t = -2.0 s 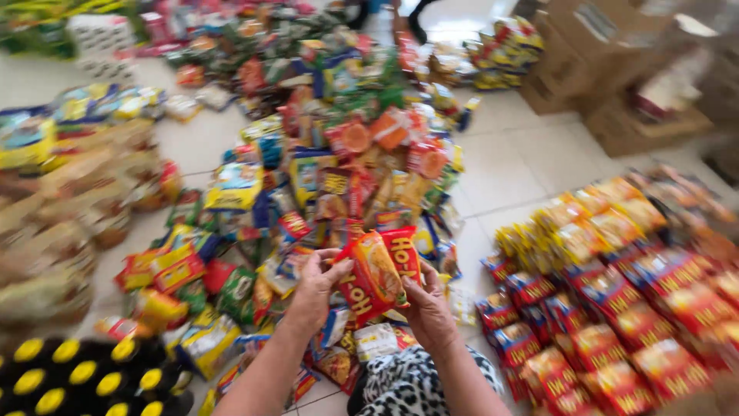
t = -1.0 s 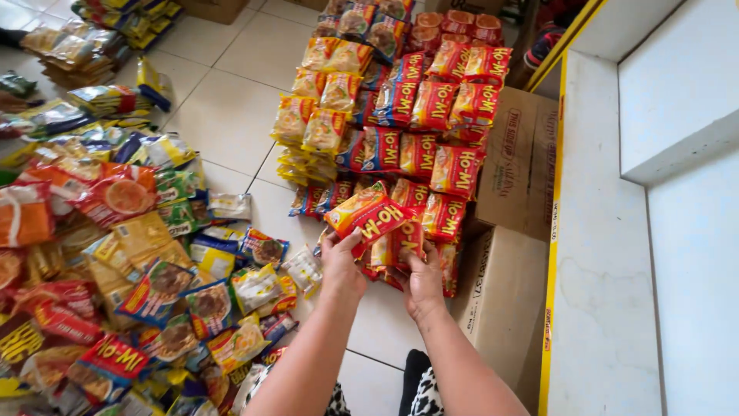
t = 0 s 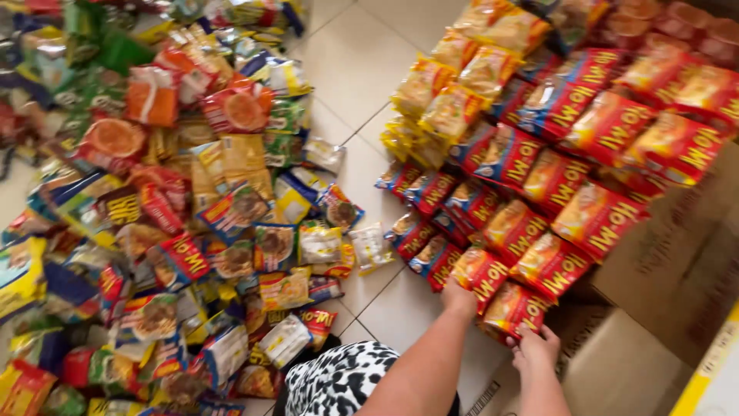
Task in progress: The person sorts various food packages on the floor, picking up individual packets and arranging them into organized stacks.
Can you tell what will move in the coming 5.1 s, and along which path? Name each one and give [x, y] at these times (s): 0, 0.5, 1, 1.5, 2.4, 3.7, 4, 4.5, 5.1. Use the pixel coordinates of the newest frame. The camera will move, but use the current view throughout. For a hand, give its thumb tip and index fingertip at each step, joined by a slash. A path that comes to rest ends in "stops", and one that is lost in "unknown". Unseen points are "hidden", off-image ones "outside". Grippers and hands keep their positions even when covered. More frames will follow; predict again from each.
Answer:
red Ho-Mi noodle packet: [480, 275] [485, 274] [485, 275] [462, 279] stops
red Ho-Mi noodle packet: [516, 311] [521, 304] [522, 304] [537, 298] [537, 298] [537, 298] [537, 298] [537, 298] hidden
yellow Payless instant mami packet: [284, 289] [284, 289] [284, 289] [284, 289] [284, 289] [289, 296] [246, 298] [244, 288] [244, 276]
left hand: [469, 292]/[461, 278] [481, 285]/[456, 268] [485, 275]/[457, 261] [411, 275]/[412, 275] [241, 266]/[214, 237] [277, 301]/[275, 300] [224, 316]/[226, 299] [224, 293]/[230, 287] [298, 365]/[298, 332]
right hand: [517, 319]/[532, 318] [517, 321]/[537, 317] [530, 331]/[542, 333] [420, 311]/[436, 306] [269, 283]/[273, 269] [279, 267]/[282, 263] [268, 279]/[285, 262] [238, 281]/[254, 264] [241, 270]/[250, 258]

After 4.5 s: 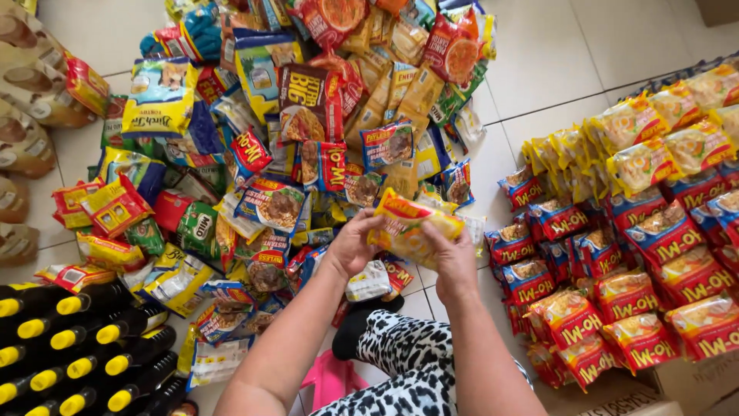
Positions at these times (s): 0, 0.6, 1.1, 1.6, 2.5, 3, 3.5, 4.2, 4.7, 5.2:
yellow Payless instant mami packet: [413, 229] [432, 223] [415, 210] [398, 213] [259, 246] [264, 247] [282, 252] [334, 311] [357, 274] [359, 271]
red Ho-Mi noodle packet: [115, 207] [115, 207] [115, 207] [115, 207] [115, 207] [106, 213] [170, 245] [286, 223] [273, 221] [316, 237]
blue Payless instant mami packet: [270, 203] [270, 203] [246, 208] [233, 217] stops
left hand: [378, 218]/[380, 214] [370, 304]/[381, 275] [287, 230]/[288, 209] [287, 212]/[280, 200] [148, 241]/[139, 231] [146, 232]/[104, 226] [114, 274]/[137, 246] [259, 258]/[276, 240] [253, 253]/[259, 229] [280, 256]/[292, 238]
right hand: [427, 225]/[437, 214] [450, 222]/[453, 211] [432, 208]/[440, 199] [414, 211]/[416, 197] [270, 240]/[278, 224] [265, 242]/[277, 226] [296, 246]/[302, 228] [342, 341]/[352, 335] [356, 316]/[381, 290] [358, 267]/[362, 251]

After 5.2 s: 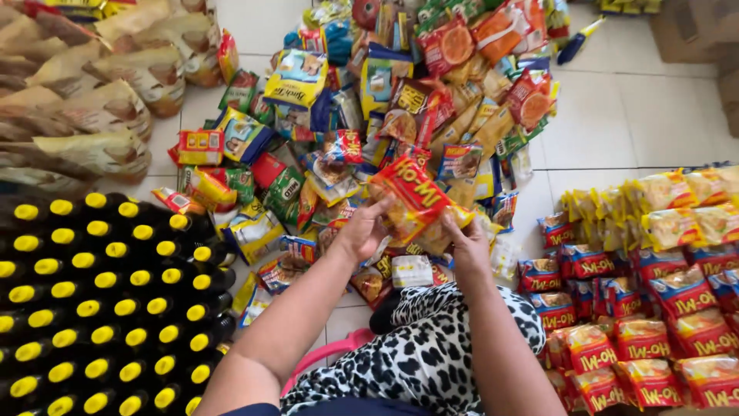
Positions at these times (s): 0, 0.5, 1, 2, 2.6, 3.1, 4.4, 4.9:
yellow Payless instant mami packet: [439, 229] [430, 233] [423, 227] [445, 244] [424, 233] stops
red Ho-Mi noodle packet: [408, 198] [436, 205] [469, 213] [444, 221] [426, 215] [413, 217] [419, 243] [415, 223]
red Ho-Mi noodle packet: [200, 147] [200, 147] [200, 147] [200, 147] [200, 147] [200, 147] [200, 147] [214, 141]
left hand: [389, 197]/[394, 190] [426, 217]/[419, 205] [416, 227]/[417, 201] [410, 208]/[421, 205] [320, 233]/[312, 226] [290, 268]/[290, 260] [241, 168]/[232, 162] [238, 160]/[219, 150]
right hand: [448, 219]/[449, 211] [446, 218]/[470, 199] [480, 225]/[490, 217] [456, 225]/[465, 211] [429, 223]/[438, 209] [421, 217]/[426, 202] [421, 235]/[424, 218] [424, 227]/[427, 212]

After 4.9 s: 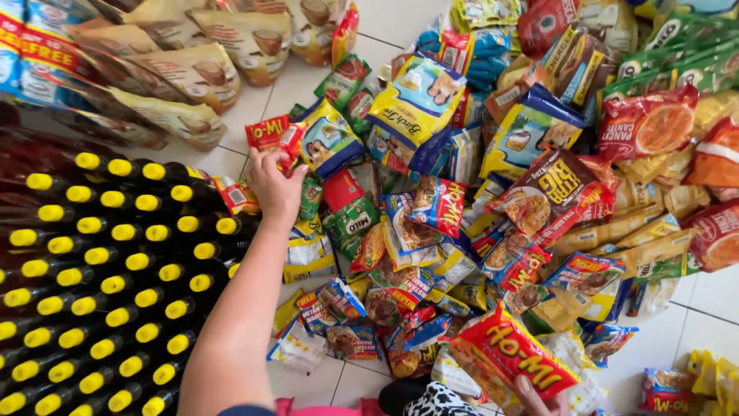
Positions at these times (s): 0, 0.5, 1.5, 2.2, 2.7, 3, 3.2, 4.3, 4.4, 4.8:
red Ho-Mi noodle packet: [512, 357] outside outside outside outside outside outside outside outside outside
red Ho-Mi noodle packet: [286, 144] [392, 285] outside outside outside outside outside outside outside outside
left hand: [305, 172]/[288, 155] [354, 282]/[368, 266] outside outside outside outside outside outside outside outside
right hand: [520, 364]/[524, 333] [554, 402]/[546, 362] outside outside outside outside outside outside outside outside

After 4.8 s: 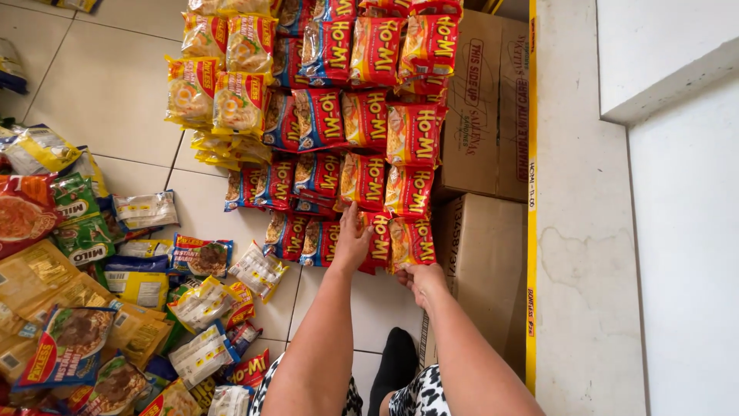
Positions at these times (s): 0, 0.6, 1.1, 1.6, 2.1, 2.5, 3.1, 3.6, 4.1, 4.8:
red Ho-Mi noodle packet: [412, 244] [421, 245] [420, 245] [410, 247] [400, 248] [416, 260] stops
left hand: [370, 227]/[352, 201] [418, 233]/[411, 209] [408, 233]/[412, 210] [374, 226]/[362, 194] [366, 243]/[365, 226] [359, 301]/[359, 280] [284, 371]/[286, 351] [334, 372]/[327, 354] [259, 386]/[265, 376] [214, 312]/[202, 292]
right hand: [406, 264]/[404, 260] [412, 268]/[405, 262] [418, 268]/[412, 264] [406, 266]/[410, 273] [385, 248]/[385, 242] [397, 205]/[393, 185] [396, 190]/[397, 182] [350, 329]/[345, 310] [245, 377]/[243, 374] [268, 363]/[265, 359]

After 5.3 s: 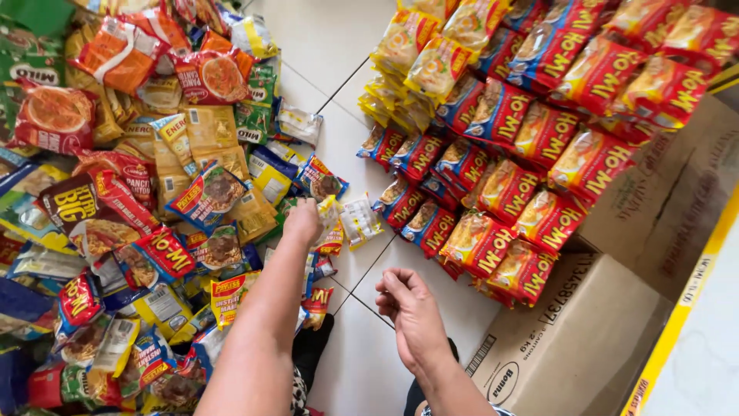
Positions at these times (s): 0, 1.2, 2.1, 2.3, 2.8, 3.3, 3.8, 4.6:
yellow Payless instant mami packet: [324, 216] [415, 249] [390, 260] [400, 250] [423, 272] [433, 269] [489, 268] [476, 267]
left hand: [318, 220]/[313, 206] [393, 251]/[391, 231] [353, 226]/[367, 224] [342, 222]/[342, 219] [353, 245]/[365, 225] [349, 236]/[358, 221] [355, 252]/[375, 241] [352, 216]/[342, 206]
right hand: [391, 277]/[388, 276] [414, 264]/[418, 239] [402, 271]/[406, 246] [413, 263]/[417, 240] [443, 281]/[443, 260] [450, 278]/[454, 254] [506, 273]/[498, 257] [485, 270]/[486, 253]

